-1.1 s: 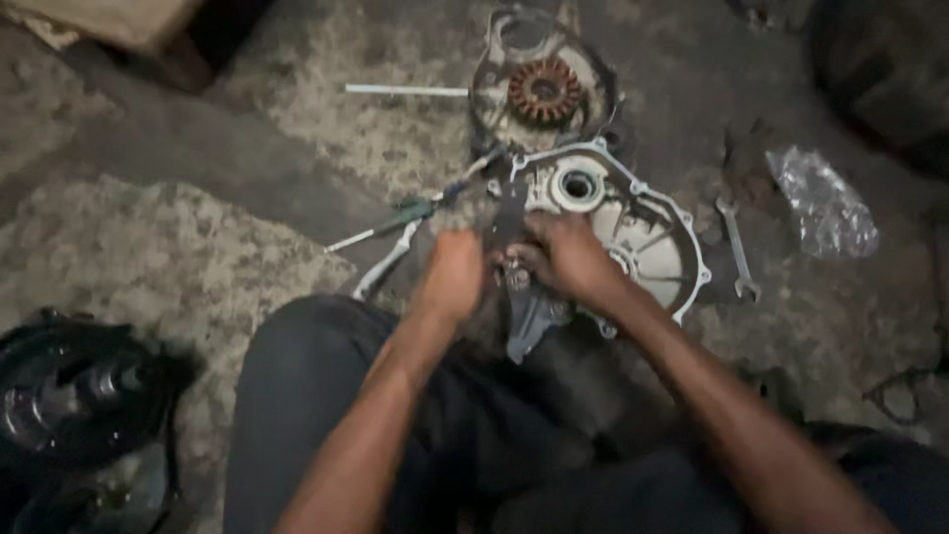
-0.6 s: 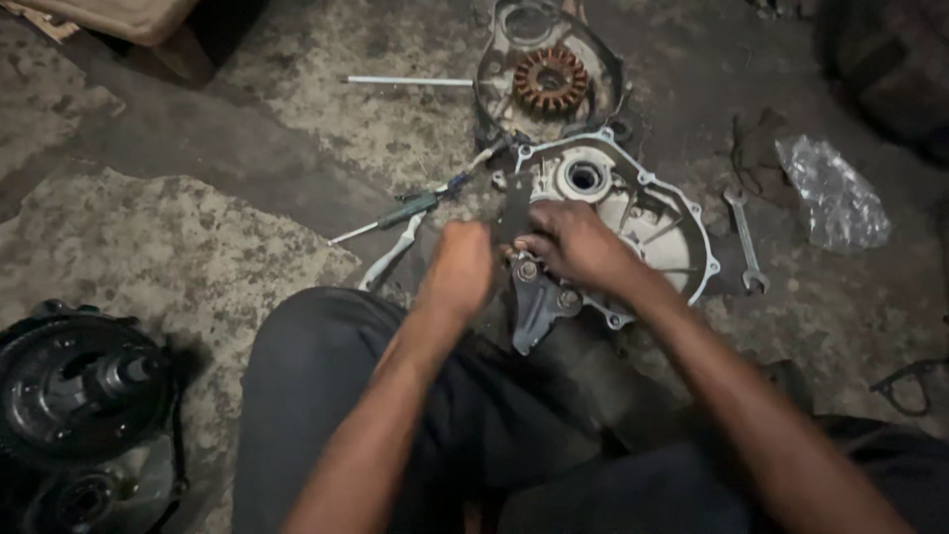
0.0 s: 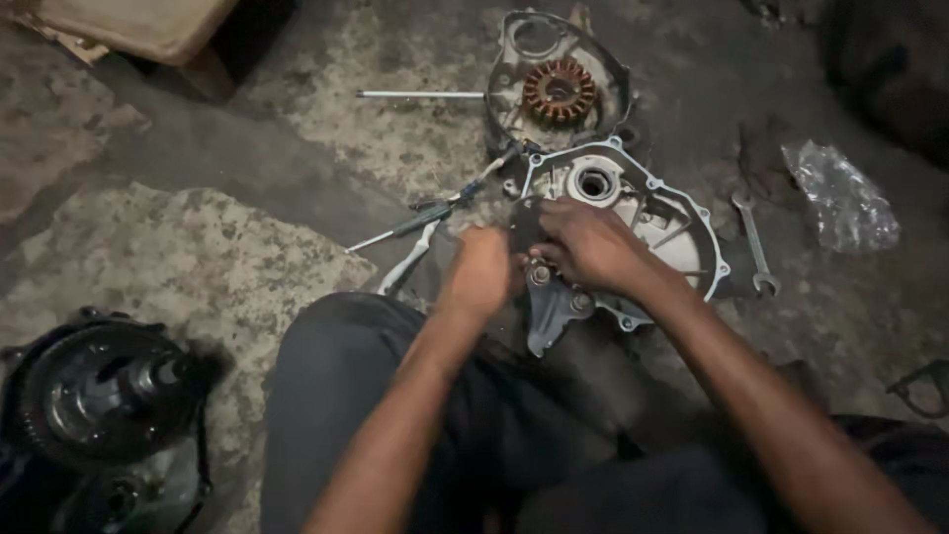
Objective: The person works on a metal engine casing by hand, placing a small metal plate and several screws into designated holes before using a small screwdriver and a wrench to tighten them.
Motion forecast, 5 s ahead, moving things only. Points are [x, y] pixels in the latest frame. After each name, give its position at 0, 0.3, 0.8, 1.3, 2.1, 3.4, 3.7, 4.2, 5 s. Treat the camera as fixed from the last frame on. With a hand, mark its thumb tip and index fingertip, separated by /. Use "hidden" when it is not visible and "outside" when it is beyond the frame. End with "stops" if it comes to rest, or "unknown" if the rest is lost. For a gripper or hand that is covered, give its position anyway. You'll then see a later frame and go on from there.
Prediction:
left hand: [516, 256]/[507, 259] [514, 250]/[507, 256] [506, 249]/[500, 251] [513, 262]/[506, 251] [507, 261]/[499, 255] [500, 244]/[497, 248] [491, 254]/[494, 254] [495, 245]/[498, 246] [495, 242]/[494, 247]
right hand: [537, 257]/[546, 238] [542, 256]/[541, 233] [528, 252]/[536, 230] [527, 255]/[528, 231] [531, 258]/[533, 238] [525, 245]/[531, 230] [536, 249]/[525, 235] [535, 244]/[533, 234] [542, 240]/[531, 228]

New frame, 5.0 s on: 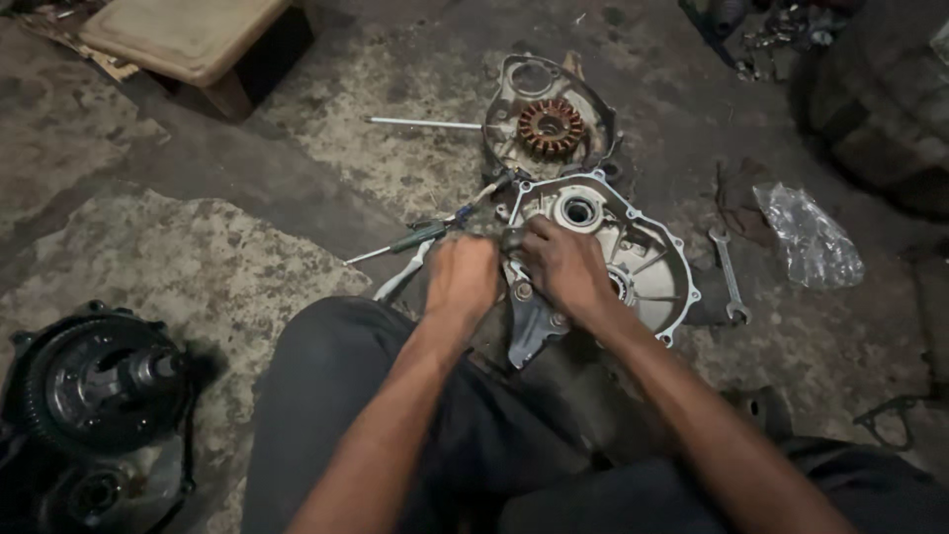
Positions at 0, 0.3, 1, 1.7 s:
flat dark metal plate: [507, 239] [471, 227] [514, 236] [517, 238]
left hand: [486, 256]/[485, 262] [464, 248]/[460, 254] [486, 264]/[488, 265] [496, 268]/[492, 271]
right hand: [529, 255]/[520, 243] [534, 237]/[535, 226] [517, 264]/[532, 256] [523, 270]/[531, 259]

